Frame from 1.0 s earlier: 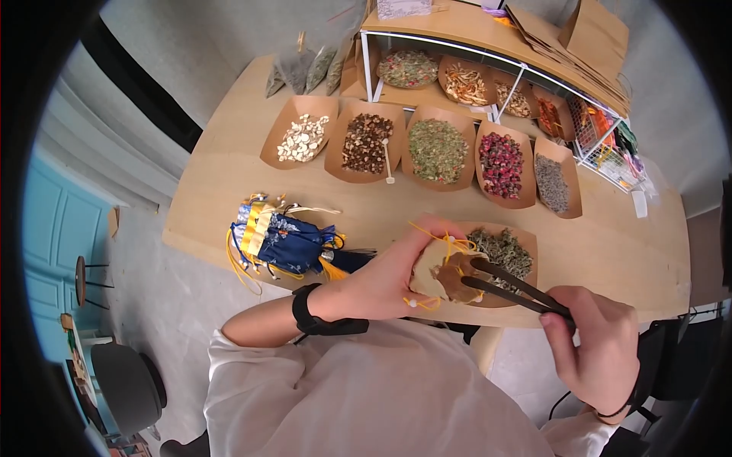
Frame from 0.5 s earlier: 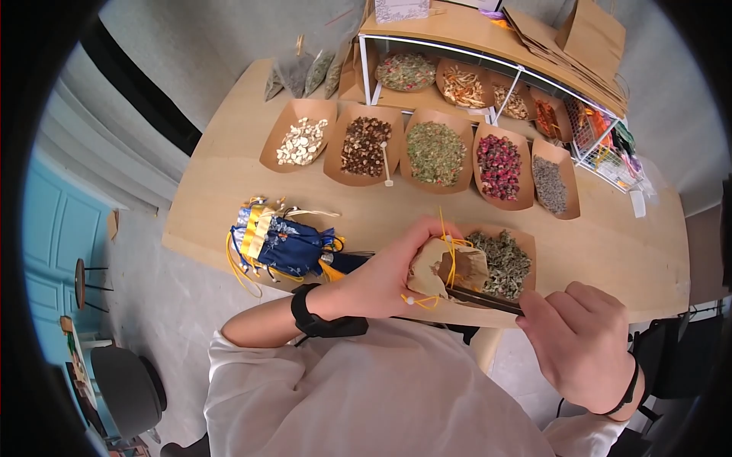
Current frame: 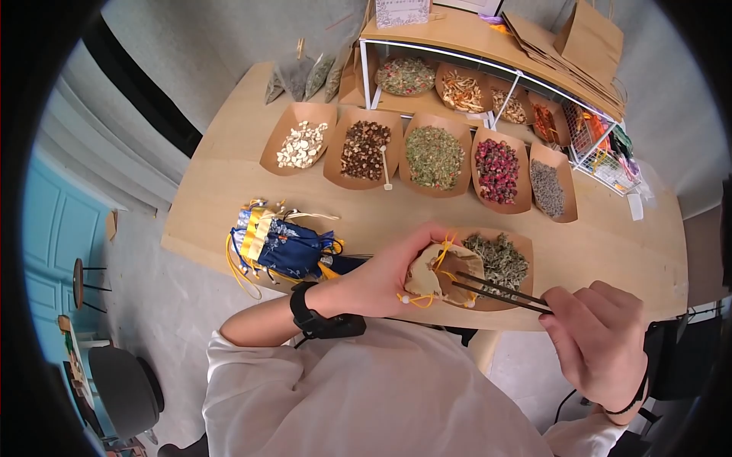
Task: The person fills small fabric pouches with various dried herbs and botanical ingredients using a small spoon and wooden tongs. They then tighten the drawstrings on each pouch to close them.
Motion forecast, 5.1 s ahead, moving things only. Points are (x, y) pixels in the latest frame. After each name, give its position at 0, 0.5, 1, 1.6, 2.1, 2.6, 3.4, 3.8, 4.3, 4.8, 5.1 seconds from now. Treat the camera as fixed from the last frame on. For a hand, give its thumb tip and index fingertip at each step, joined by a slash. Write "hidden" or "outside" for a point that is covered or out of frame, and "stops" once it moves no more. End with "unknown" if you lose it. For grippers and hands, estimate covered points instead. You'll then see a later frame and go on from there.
beige patterned drawstring pouch: (443, 274) (447, 284) (445, 286) (446, 284) (451, 285) (522, 288) (600, 331) stops
dark wooden tongs: (506, 295) (487, 301) (471, 298) (485, 298) (523, 258) (543, 228) (646, 298) (641, 298) stops
left hand: (438, 307)/(460, 242) (445, 317)/(465, 256) (444, 321)/(463, 255) (445, 320)/(465, 256) (444, 320)/(469, 260) (425, 311)/(464, 250) (404, 319)/(416, 263) (410, 326)/(428, 277) unknown
right hand: (546, 325)/(553, 297) (542, 337)/(534, 301) (523, 336)/(520, 311) (536, 335)/(534, 307) (544, 304)/(554, 266) (552, 261)/(560, 260) (628, 316)/(635, 325) (623, 318)/(630, 327) (621, 318)/(627, 327) stops

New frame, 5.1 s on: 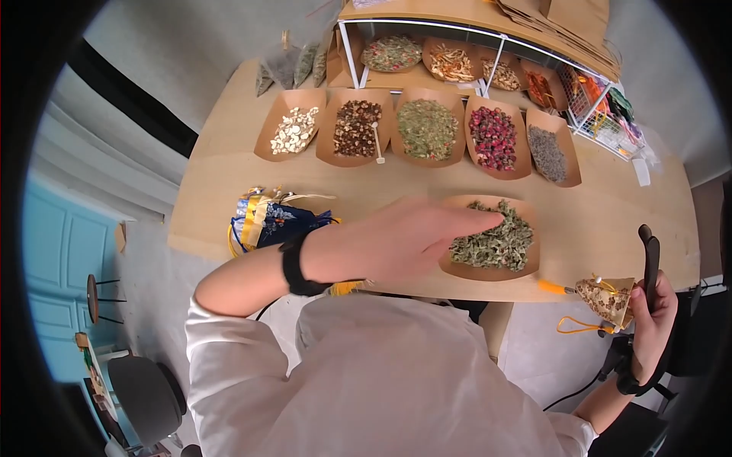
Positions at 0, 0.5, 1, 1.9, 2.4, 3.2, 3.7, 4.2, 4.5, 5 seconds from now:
beige patterned drawstring pouch: (607, 299) (607, 305) (606, 305) (606, 309) (563, 309) (382, 248) (376, 246) (367, 239) (377, 245) (452, 229)
dark wooden tongs: (651, 266) (650, 274) (649, 274) (649, 277) (592, 262) (525, 181) (591, 236) (640, 222) (631, 181) (541, 203)
paper tray of gray-green dried leaves: (491, 238) (491, 238) (491, 238) (491, 238) (491, 238) (489, 237) (548, 258) (605, 218) (595, 173) (596, 167)
left hand: (444, 240)/(495, 213) (417, 252)/(433, 228) (391, 303)/(417, 248) (482, 208)/(499, 197) (507, 334)/(546, 240) (391, 298)/(436, 216) (355, 309)/(419, 207) (369, 301)/(401, 205) (385, 315)/(405, 215) (473, 272)/(441, 189)
right hand: (633, 286)/(638, 297) (632, 294)/(636, 302) (630, 294)/(635, 303) (630, 295)/(635, 304) (583, 287)/(598, 290) (531, 212)/(547, 215) (587, 262)/(596, 269) (625, 243)/(631, 250) (617, 201)/(623, 208) (498, 264)/(523, 234)

